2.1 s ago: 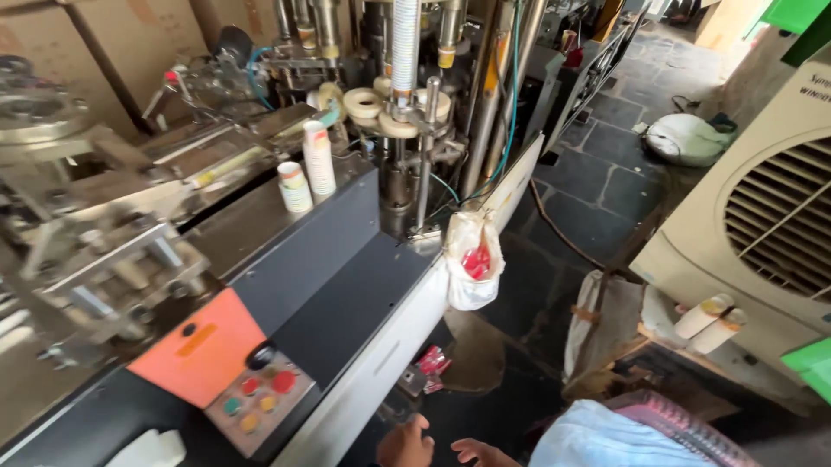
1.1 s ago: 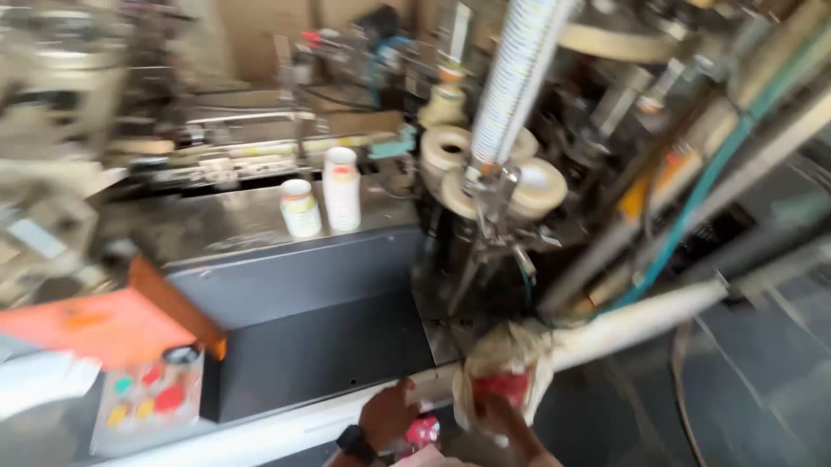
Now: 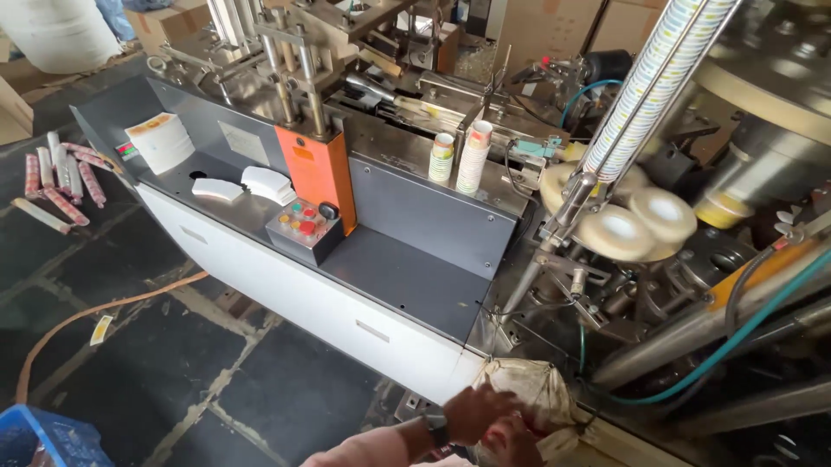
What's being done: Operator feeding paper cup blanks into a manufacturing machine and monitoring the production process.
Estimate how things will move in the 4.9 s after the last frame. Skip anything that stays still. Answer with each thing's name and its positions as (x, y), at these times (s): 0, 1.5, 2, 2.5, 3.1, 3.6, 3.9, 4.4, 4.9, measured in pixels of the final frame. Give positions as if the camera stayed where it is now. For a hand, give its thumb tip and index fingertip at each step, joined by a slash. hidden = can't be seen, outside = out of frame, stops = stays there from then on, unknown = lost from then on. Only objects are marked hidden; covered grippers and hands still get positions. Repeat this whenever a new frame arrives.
clear plastic sleeve with red print: hidden hidden (410, 394) (195, 367) (221, 318) (182, 325) (206, 319) (215, 309) (260, 322)
left hand: (494, 423)/(517, 401) (477, 422)/(477, 417) (385, 376)/(381, 376) (159, 360)/(153, 366) (198, 323)/(201, 326) (162, 376)/(147, 382) (198, 326)/(195, 315) (170, 309)/(175, 319) (270, 307)/(267, 320)

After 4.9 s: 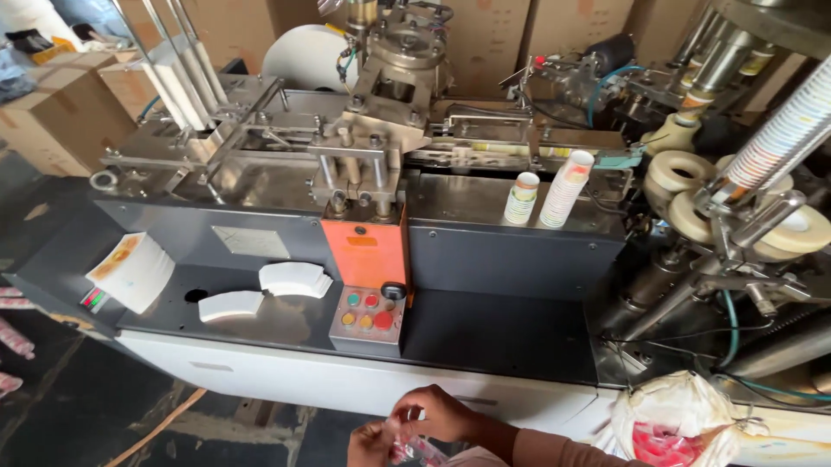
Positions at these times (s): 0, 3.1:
clear plastic sleeve with red print: (415, 449) (371, 427)
left hand: (398, 420)/(397, 435) (388, 411)/(358, 393)
right hand: (402, 433)/(396, 418) (373, 336)/(399, 267)

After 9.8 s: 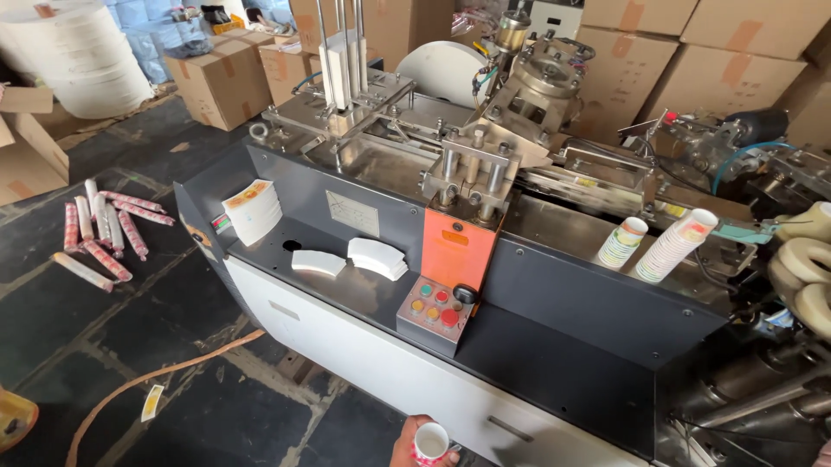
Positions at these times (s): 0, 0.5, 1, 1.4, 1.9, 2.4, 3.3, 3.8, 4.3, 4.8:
clear plastic sleeve with red print: (430, 459) (408, 448) (385, 426) (405, 430) (391, 424) (418, 404) (466, 412) (453, 434) (462, 418) (425, 429)
long stack of paper cups: (431, 444) (410, 431) (387, 412) hidden hidden hidden hidden hidden hidden hidden
short stack of paper cups: hidden hidden (654, 143) (423, 383) hidden hidden hidden hidden hidden hidden
left hand: (456, 449)/(434, 425) (438, 436)/(419, 414) (412, 409)/(378, 397) (427, 417)/(389, 396) (407, 386)/(386, 367) (428, 420)/(429, 411) (445, 445)/(426, 415) (424, 428)/(427, 427) (449, 441)/(462, 426) (432, 426)/(423, 432)

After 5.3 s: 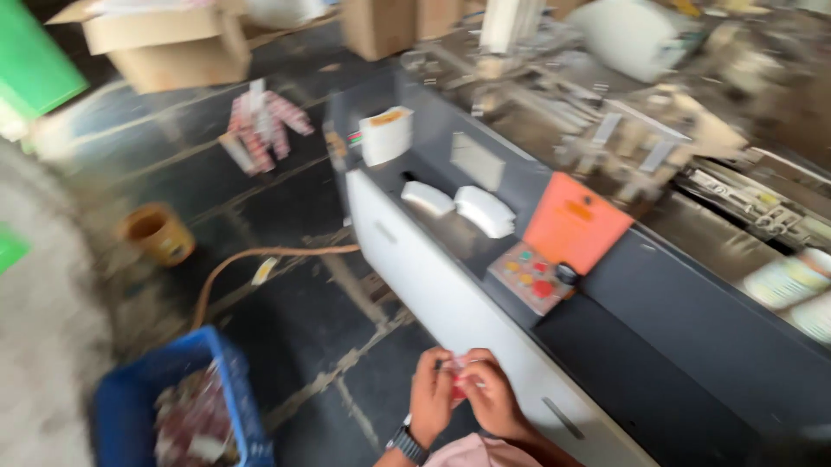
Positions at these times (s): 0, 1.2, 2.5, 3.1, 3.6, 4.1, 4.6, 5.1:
clear plastic sleeve with red print: (457, 381) (327, 221) (255, 64) (255, 64) (255, 64) hidden hidden hidden
stack of white cup blanks: (427, 198) (427, 198) (427, 198) (427, 198) (433, 181) (417, 165) (434, 83) (472, 41)
left hand: (440, 364)/(447, 360) (336, 227)/(311, 196) (443, 290)/(450, 292) (418, 202)/(420, 181) (420, 210)/(432, 186) (411, 191)/(425, 187) (436, 138)/(454, 122) (479, 128)/(496, 111)
right hand: (462, 377)/(465, 375) (468, 377)/(464, 381) (437, 266)/(424, 253) (441, 207)/(439, 210) (418, 197)/(425, 184) (418, 199)/(425, 189) (455, 155)/(464, 132) (495, 136)/(508, 118)

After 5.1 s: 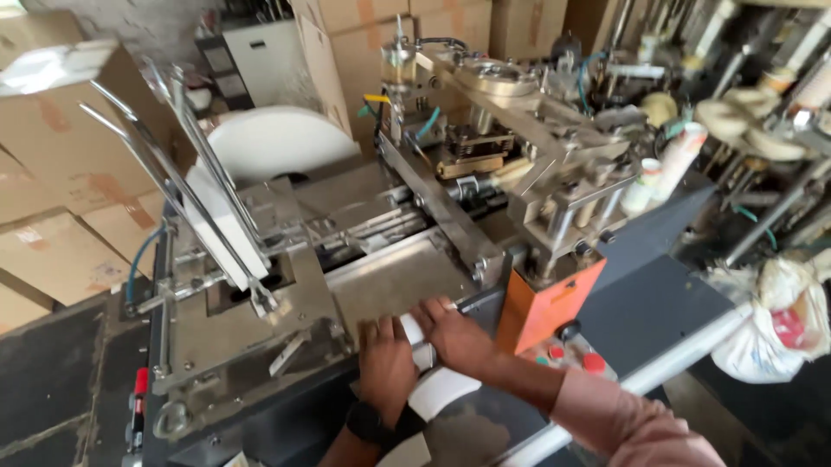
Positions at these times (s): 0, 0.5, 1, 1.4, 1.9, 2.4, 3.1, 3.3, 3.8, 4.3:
stack of white cup blanks: (413, 330) (422, 383) (422, 358) (427, 355) (432, 354) (432, 354) (432, 354) hidden hidden hidden
thin stack of white cup blanks: (406, 453) (406, 453) (406, 453) (406, 453) (418, 460) (408, 373) (406, 329) (416, 366) (404, 350) (426, 358)
left hand: (403, 355)/(395, 320) (417, 402)/(415, 398) (433, 411)/(417, 372) (435, 412)/(414, 365) outside/(416, 464) (412, 401)/(397, 365) (393, 346)/(398, 318) (411, 391)/(403, 371) (408, 373)/(386, 371) (413, 374)/(399, 381)
right hand: (434, 339)/(414, 310) (453, 415)/(443, 375) (450, 387)/(437, 357) (446, 396)/(437, 370) outside/(429, 464) (441, 382)/(414, 355) (433, 335)/(415, 313) (447, 392)/(430, 363) (428, 364)/(430, 341) (438, 358)/(470, 341)

